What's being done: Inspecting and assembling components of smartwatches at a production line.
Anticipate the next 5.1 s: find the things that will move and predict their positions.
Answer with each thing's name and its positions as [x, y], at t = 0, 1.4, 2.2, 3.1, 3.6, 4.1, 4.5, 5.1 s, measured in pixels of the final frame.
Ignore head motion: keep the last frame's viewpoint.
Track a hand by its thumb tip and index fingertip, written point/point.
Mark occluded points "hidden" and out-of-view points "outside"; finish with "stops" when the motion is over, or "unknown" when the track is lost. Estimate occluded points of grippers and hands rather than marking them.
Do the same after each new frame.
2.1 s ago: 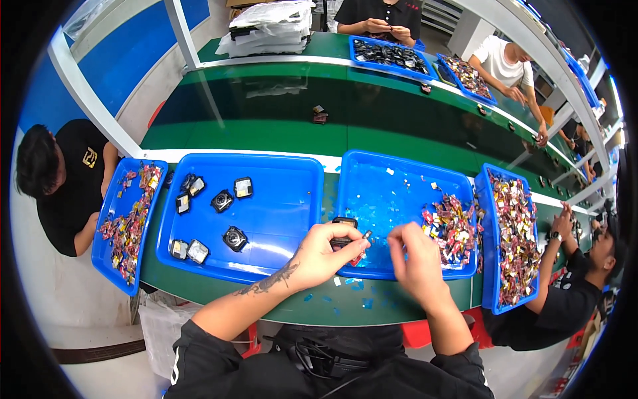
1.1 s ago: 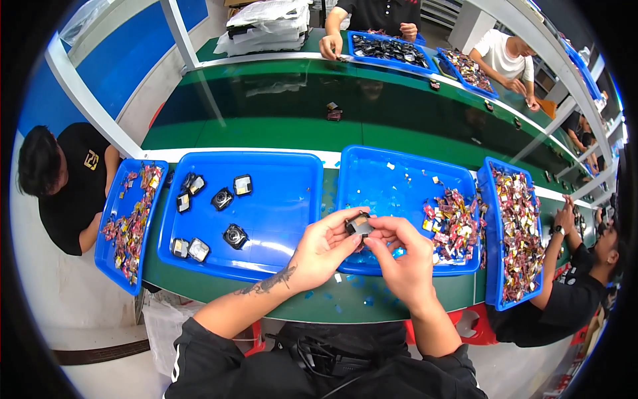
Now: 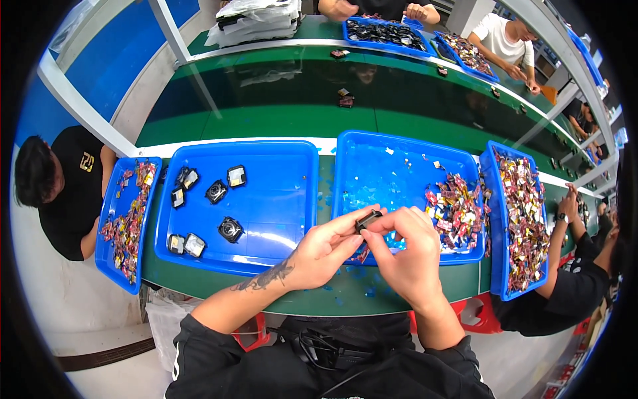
black smartwatch case: [368, 220] [361, 233] [371, 231] [358, 229] [385, 116] [417, 125] stops
black smartwatch case: [236, 177] [236, 177] [236, 177] [236, 177] [238, 179] [351, 212] [335, 210] [341, 221]
red circuit board with battery: [361, 253] [375, 254] [366, 244] [358, 242] [379, 115] [413, 120] stops
red circuit board with battery: hidden hidden hidden hidden hidden hidden [426, 203] [370, 240]
left hand: [361, 240]/[372, 205] [359, 248]/[376, 236] [367, 253]/[379, 219] [356, 236]/[361, 196] [236, 181]/[230, 168] [333, 216]/[327, 196] [332, 208]/[331, 180] [364, 249]/[368, 238]
right hand: [369, 232]/[379, 231] [388, 255]/[386, 249] [379, 244]/[395, 227] [370, 234]/[381, 209] [380, 120]/[392, 113] [344, 216]/[344, 207] [431, 195]/[438, 195] [378, 247]/[382, 240]

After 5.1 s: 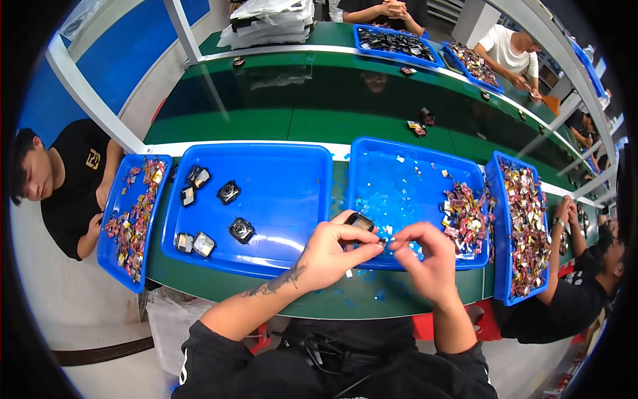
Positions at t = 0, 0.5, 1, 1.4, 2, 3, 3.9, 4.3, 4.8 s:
black smartwatch case: [360, 223] [364, 232] [359, 221] [354, 214] [384, 222] [383, 219] [389, 230] [382, 240] [384, 227]
red circuit board with battery: [383, 243] [385, 253] [381, 238] [389, 241] [373, 250] [386, 243] [395, 251] [394, 246] [391, 237]
left hand: [377, 252]/[381, 242] [378, 257]/[375, 248] [373, 247]/[373, 237] [349, 210]/[362, 196] [370, 239]/[378, 219] [364, 233]/[371, 214] [374, 250]/[383, 236] [374, 257]/[376, 247] [378, 251]/[384, 233]
right hand: [390, 251]/[395, 244] [391, 247]/[391, 249] [390, 242]/[390, 229] [389, 243]/[387, 231] [382, 237]/[387, 228] [393, 247]/[404, 235] [398, 251]/[397, 242] [398, 251]/[402, 250] [386, 249]/[401, 233]

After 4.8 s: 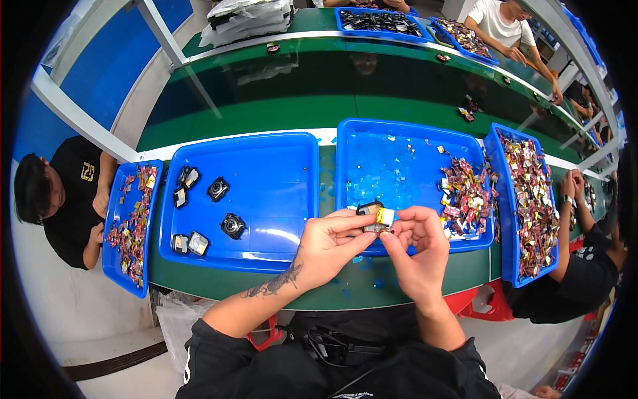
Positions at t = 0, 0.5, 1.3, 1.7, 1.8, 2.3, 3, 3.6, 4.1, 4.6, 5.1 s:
black smartwatch case: [371, 213] [371, 217] [393, 86] [399, 99] stops
black smartwatch case: [233, 225] [233, 225] [232, 216] [231, 212] [247, 200] [326, 170] [331, 196] [343, 188] [329, 191] [341, 189] [373, 194]
red circuit board with battery: [380, 223] [379, 220] [387, 86] [399, 96] stops
red circuit board with battery: hidden hidden hidden hidden hidden hidden [356, 211] [362, 200] [384, 213] [384, 209] [367, 229]
left hand: [372, 238]/[379, 218] [370, 235]/[374, 206] [283, 214]/[271, 184] [230, 221]/[225, 192] [240, 204]/[241, 176] [310, 163]/[312, 145] [359, 223]/[358, 212] [364, 209]/[365, 204] [343, 184]/[349, 173] [341, 184]/[351, 172] [365, 214]/[366, 180]
right hand: [381, 235]/[396, 217] [381, 227]/[400, 219] [378, 100]/[384, 92] [393, 92]/[398, 89] [438, 108]/[440, 106] [444, 138]/[442, 134] [370, 214]/[365, 213] [377, 200]/[374, 190] [396, 191]/[389, 178] [391, 205]/[388, 194] [375, 212]/[367, 206]

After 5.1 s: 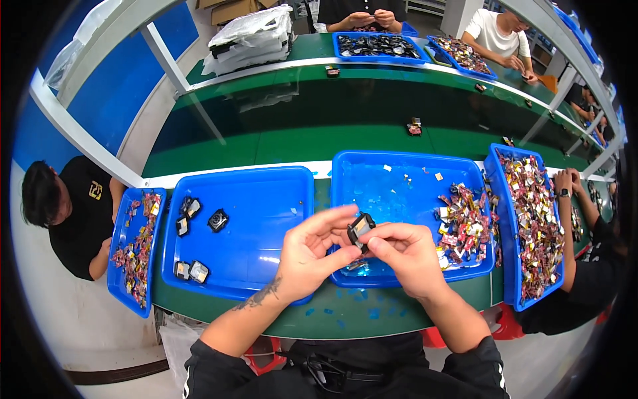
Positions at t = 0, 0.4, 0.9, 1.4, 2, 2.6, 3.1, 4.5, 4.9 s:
black smartwatch case: [361, 229] [358, 225] [368, 230] [366, 232] [366, 233] [368, 236] [358, 223] [350, 237] [371, 263]
red circuit board with battery: [359, 261] [370, 248] [362, 263] [363, 259] [357, 259] [358, 261] [374, 245] [341, 246] [368, 248]
left hand: [355, 248]/[357, 214] [349, 233]/[355, 212] [358, 249]/[363, 221] [358, 251]/[361, 223] [355, 247]/[361, 225] [355, 248]/[360, 221] [346, 233]/[346, 207] [353, 254]/[362, 235] [366, 263]/[372, 260]
right hand: [367, 245]/[359, 239] [374, 245]/[366, 230] [368, 244]/[371, 237] [369, 246]/[370, 238] [368, 242]/[388, 244] [369, 242]/[386, 231] [369, 250]/[370, 240] [371, 252]/[372, 242] [392, 256]/[388, 245]

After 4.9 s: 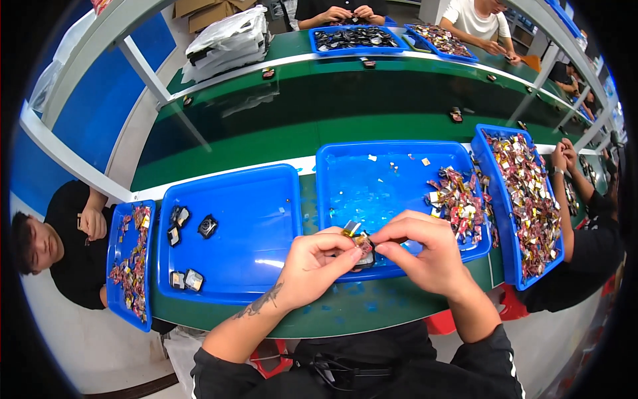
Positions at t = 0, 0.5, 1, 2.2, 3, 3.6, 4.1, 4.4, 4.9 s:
black smartwatch case: [363, 254] [356, 246] [357, 237] [348, 116] [387, 116] stops
black smartwatch case: [207, 226] [207, 226] [207, 226] [207, 226] [269, 219] [336, 209] [329, 222] [330, 231] [335, 230]
red circuit board with battery: [359, 239] [360, 240] [359, 230] [345, 119] [386, 112] stops
red circuit board with battery: hidden hidden hidden hidden hidden [431, 225] [398, 231] [384, 237] [370, 248]
left hand: [358, 255]/[363, 251] [360, 259]/[361, 251] [359, 254]/[361, 228] unknown
right hand: [383, 245]/[378, 234] [377, 252]/[378, 248] [374, 242]/[389, 228] [353, 127]/[362, 111] [431, 243]/[434, 223] [430, 203]/[422, 198] [393, 215]/[382, 207] [380, 236]/[369, 221] [373, 257]/[373, 245]

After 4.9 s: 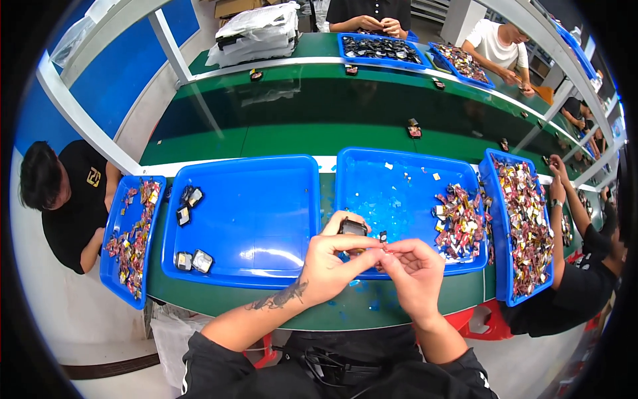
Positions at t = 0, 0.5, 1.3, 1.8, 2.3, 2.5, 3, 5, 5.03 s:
black smartwatch case: [352, 229] [352, 231] [356, 233] [352, 233] [364, 225] [349, 231] [372, 231] [380, 241] [379, 243]
red circuit board with battery: [382, 249] [383, 260] [375, 270] [389, 253] [377, 261] [393, 251] [379, 244] [389, 266] [388, 266]
left hand: [376, 253]/[377, 243] [379, 259]/[377, 246] [377, 269]/[376, 259] [365, 249]/[366, 220] [363, 242]/[358, 206] [348, 226]/[348, 200] [366, 245]/[369, 212] [366, 257]/[388, 242] [368, 259]/[389, 245]
right hand: [383, 258]/[384, 247] [384, 249]/[384, 242] [388, 238]/[385, 227] [389, 242]/[389, 236] [384, 242]/[380, 237] [397, 237]/[393, 229] [384, 240]/[383, 228] [392, 254]/[394, 240] [394, 254]/[395, 239]

